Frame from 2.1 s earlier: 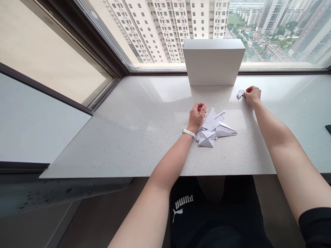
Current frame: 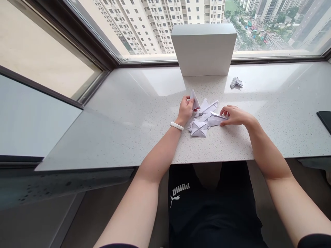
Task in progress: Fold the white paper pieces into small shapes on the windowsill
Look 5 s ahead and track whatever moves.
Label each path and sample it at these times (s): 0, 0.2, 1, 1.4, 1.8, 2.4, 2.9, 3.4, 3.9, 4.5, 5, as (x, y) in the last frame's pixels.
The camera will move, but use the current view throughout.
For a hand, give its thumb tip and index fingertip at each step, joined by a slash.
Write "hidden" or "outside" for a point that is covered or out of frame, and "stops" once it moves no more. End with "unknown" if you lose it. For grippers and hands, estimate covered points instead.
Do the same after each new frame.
stack of folded white paper triangles: (195, 101) (193, 99) (198, 100) (200, 99) (206, 101) (202, 100) (202, 100) (205, 100) (214, 106) (214, 106) (211, 106)
folded white paper triangle: (216, 119) (216, 118) (217, 110) (211, 109) (214, 110) (217, 114) (226, 110) (215, 112) (216, 110) hidden hidden
left hand: (194, 95)/(192, 99) (195, 99)/(193, 99) (200, 98)/(198, 100) (200, 99)/(201, 98) (206, 103)/(209, 102) (203, 99)/(203, 100) (203, 100)/(204, 100) (206, 100)/(207, 101) (215, 105)/(215, 112) (216, 107)/(215, 112) (212, 102)/(210, 111)
right hand: (219, 125)/(220, 117) (220, 122)/(220, 117) (219, 109)/(217, 103) (217, 104)/(218, 102) (215, 103)/(216, 103) (215, 108)/(214, 105) (222, 104)/(220, 98) (217, 103)/(217, 104) (214, 102)/(216, 97) (212, 103)/(214, 102) (215, 98)/(216, 103)

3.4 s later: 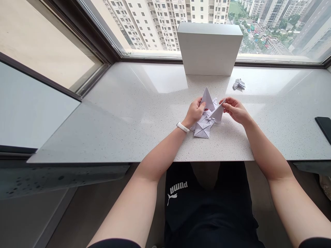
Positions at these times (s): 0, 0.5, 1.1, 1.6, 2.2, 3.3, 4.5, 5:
stack of folded white paper triangles: (207, 100) (217, 106) (217, 106) (214, 106) (202, 100) (211, 102) (217, 109) (217, 110)
left hand: (208, 100)/(209, 101) (218, 105)/(216, 112) (219, 107)/(217, 112) (215, 102)/(212, 111) (202, 94)/(200, 104) (212, 99)/(208, 109) (217, 105)/(215, 114) (218, 106)/(215, 116)
right hand: (220, 103)/(220, 104) (217, 102)/(219, 98) (215, 103)/(217, 102) (218, 99)/(218, 104) (214, 116)/(219, 114) (210, 105)/(219, 112) (217, 104)/(214, 96) (216, 106)/(217, 99)

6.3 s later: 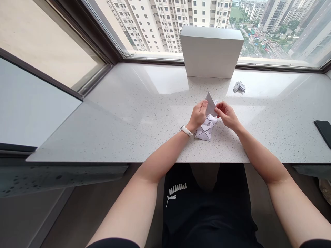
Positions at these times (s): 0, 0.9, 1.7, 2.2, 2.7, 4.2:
stack of folded white paper triangles: (210, 105) (210, 104) (252, 85) (256, 89) (256, 90) (252, 89)
left hand: (210, 96)/(209, 108) (210, 96)/(209, 105) (195, 88)/(196, 98) (197, 90)/(198, 100) (195, 89)/(198, 100) (199, 97)/(199, 103)
right hand: (213, 108)/(214, 109) (214, 108)/(216, 108) (253, 89)/(259, 89) (260, 94)/(262, 90) (261, 93)/(261, 91) (254, 81)/(258, 78)

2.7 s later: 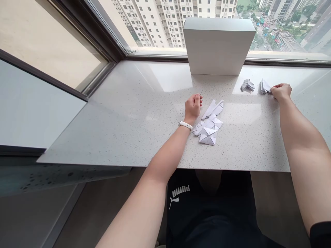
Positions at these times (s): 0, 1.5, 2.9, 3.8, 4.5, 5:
stack of folded white paper triangles: (265, 87) (261, 87) (219, 107) stops
left hand: (200, 88)/(202, 100) (204, 97)/(204, 103) (214, 107)/(217, 104) (213, 109)/(214, 109) (214, 111)/(214, 111) (213, 111)/(211, 109)
right hand: (271, 91)/(271, 89) (264, 78)/(268, 75) (220, 107)/(219, 105) (219, 108)/(217, 106) (222, 109)/(217, 108) (223, 109)/(218, 106)

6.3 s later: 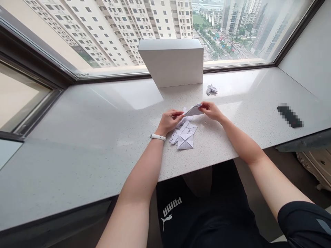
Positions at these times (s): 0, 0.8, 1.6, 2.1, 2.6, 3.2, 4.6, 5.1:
stack of folded white paper triangles: (193, 111) (224, 90) stops
right hand: (197, 108)/(197, 109) (229, 92)/(225, 92) (229, 94)/(225, 91) (229, 93)/(226, 89) (225, 93)/(223, 88) (192, 113)/(188, 113) (193, 115)/(185, 108) (194, 109)/(191, 104)

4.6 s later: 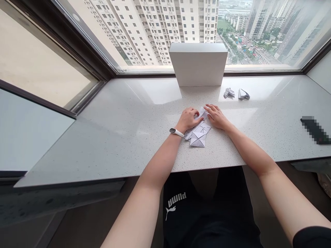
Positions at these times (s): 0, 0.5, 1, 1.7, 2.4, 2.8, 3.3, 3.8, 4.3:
left hand: (203, 118)/(199, 118) (201, 116)/(201, 115) (200, 115)/(201, 114) (199, 113)/(197, 105) (199, 112)/(198, 108) (198, 111)/(198, 108) (196, 110)/(197, 107) stops
right hand: (207, 115)/(201, 108) (210, 110)/(207, 105) (210, 111)/(207, 110) (209, 110)/(208, 110) (212, 111)/(211, 110) (212, 112)/(211, 111) (202, 123)/(194, 119) (201, 125)/(195, 122) (200, 126)/(196, 122)

